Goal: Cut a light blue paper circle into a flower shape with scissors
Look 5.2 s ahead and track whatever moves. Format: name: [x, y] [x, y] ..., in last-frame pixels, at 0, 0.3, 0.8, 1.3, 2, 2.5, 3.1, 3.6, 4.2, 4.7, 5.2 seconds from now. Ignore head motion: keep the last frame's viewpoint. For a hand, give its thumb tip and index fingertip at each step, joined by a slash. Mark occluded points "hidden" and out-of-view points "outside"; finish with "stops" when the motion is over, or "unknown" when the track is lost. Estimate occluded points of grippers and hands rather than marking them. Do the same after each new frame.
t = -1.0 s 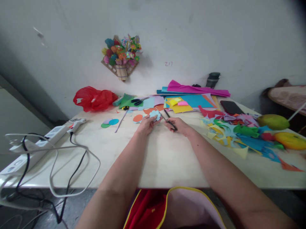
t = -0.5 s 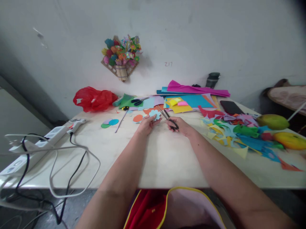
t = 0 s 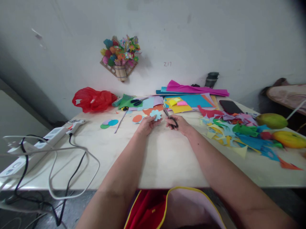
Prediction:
light blue paper flower: [156, 114] [159, 115] [162, 119] [159, 116] [155, 115] stops
left hand: [156, 116]/[158, 115] [158, 116]/[161, 117] [163, 122]/[163, 121] [160, 119]/[161, 117] [157, 117]/[158, 115] stops
right hand: [166, 120]/[166, 119] [166, 120]/[167, 116] [166, 118]/[170, 113] [166, 119]/[168, 118] [167, 123]/[169, 126] [166, 124]/[167, 126] stops

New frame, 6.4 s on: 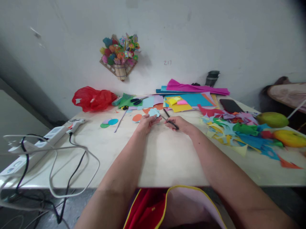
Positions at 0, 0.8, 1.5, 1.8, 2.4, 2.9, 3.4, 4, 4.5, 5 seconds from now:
light blue paper flower: [154, 113] [154, 112] [154, 112] [154, 112] [154, 112] [154, 112] [155, 112] [158, 114] [161, 115] [164, 121]
black-handled scissors: [169, 120] [169, 120] [170, 120] [170, 120] [170, 119] [169, 119] [170, 117] [171, 114] stops
left hand: [156, 116]/[157, 114] [156, 116]/[157, 114] [156, 116]/[157, 114] [156, 116]/[157, 114] [156, 116]/[157, 114] [156, 116]/[157, 114] [156, 116]/[158, 114] [159, 117]/[159, 118] [163, 120]/[162, 121] [163, 121]/[165, 115]
right hand: [167, 124]/[165, 124] [166, 125]/[165, 124] [166, 125]/[165, 125] [166, 125]/[165, 125] [165, 125]/[165, 124] [165, 125]/[165, 124] [166, 120]/[166, 120] [166, 119]/[168, 115] [167, 117]/[168, 114] [168, 117]/[170, 114]

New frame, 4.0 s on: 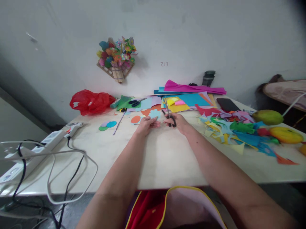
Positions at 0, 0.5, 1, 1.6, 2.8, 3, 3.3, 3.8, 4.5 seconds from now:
light blue paper flower: [156, 115] [159, 116] [163, 122] [163, 120] [162, 123] [161, 122] [160, 118] [158, 116] [155, 115]
left hand: [157, 118]/[157, 119] [161, 121]/[161, 122] [161, 122]/[163, 116] [163, 121]/[160, 121] [162, 123]/[160, 124] [162, 122]/[161, 122] [162, 121]/[162, 121] [159, 119]/[160, 118] [157, 118]/[158, 116]
right hand: [164, 120]/[166, 116] [165, 117]/[166, 115] [166, 118]/[168, 114] [166, 118]/[168, 113] [167, 120]/[168, 115] [166, 121]/[168, 115] [164, 120]/[166, 115] [165, 118]/[168, 115] [166, 120]/[167, 124]

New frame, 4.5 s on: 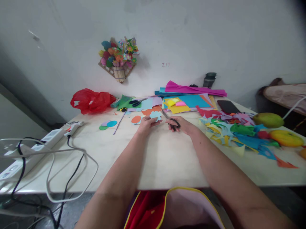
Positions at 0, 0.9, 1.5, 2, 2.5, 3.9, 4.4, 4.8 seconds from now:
light blue paper flower: [156, 116] [160, 117] [164, 118] [161, 119] [161, 121] [161, 118] [156, 113] [152, 111]
black-handled scissors: [170, 120] [171, 115] [173, 113] [171, 114] [171, 114] [170, 114] [169, 117] [169, 120]
left hand: [158, 118]/[159, 116] [159, 122]/[160, 115] [159, 119]/[162, 113] [163, 121]/[163, 121] [163, 122]/[163, 122] [162, 121]/[161, 123] [157, 117]/[155, 118] [153, 116]/[149, 118]
right hand: [166, 121]/[168, 124] [169, 116]/[169, 119] [168, 118]/[171, 113] [166, 120]/[168, 115] [166, 119]/[168, 114] [165, 121]/[167, 115] [166, 120]/[167, 121] [168, 123]/[171, 125]

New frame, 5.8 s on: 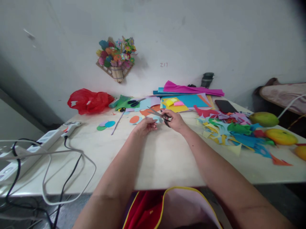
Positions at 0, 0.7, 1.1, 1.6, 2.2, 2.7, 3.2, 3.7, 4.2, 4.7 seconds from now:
black-handled scissors: [162, 116] [167, 114] [166, 116] [167, 115] [167, 118] [167, 120] stops
left hand: [156, 121]/[156, 121] [155, 115]/[156, 116] [159, 118]/[158, 118] [161, 122]/[160, 121] [156, 117]/[156, 116] stops
right hand: [163, 122]/[161, 114] [162, 119]/[165, 113] [161, 120]/[164, 114] [162, 120]/[165, 113] [164, 118]/[166, 122] [164, 123]/[166, 126] stops

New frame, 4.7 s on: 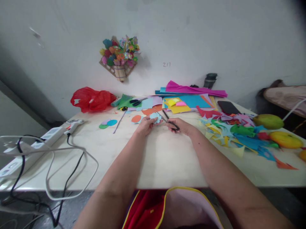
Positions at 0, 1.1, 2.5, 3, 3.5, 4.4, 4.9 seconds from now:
right hand: [165, 125]/[167, 127] [168, 125]/[166, 126] [166, 125]/[167, 128] [167, 126]/[166, 127] [166, 125]/[167, 127] [166, 122]/[167, 119] [166, 121]/[166, 116]

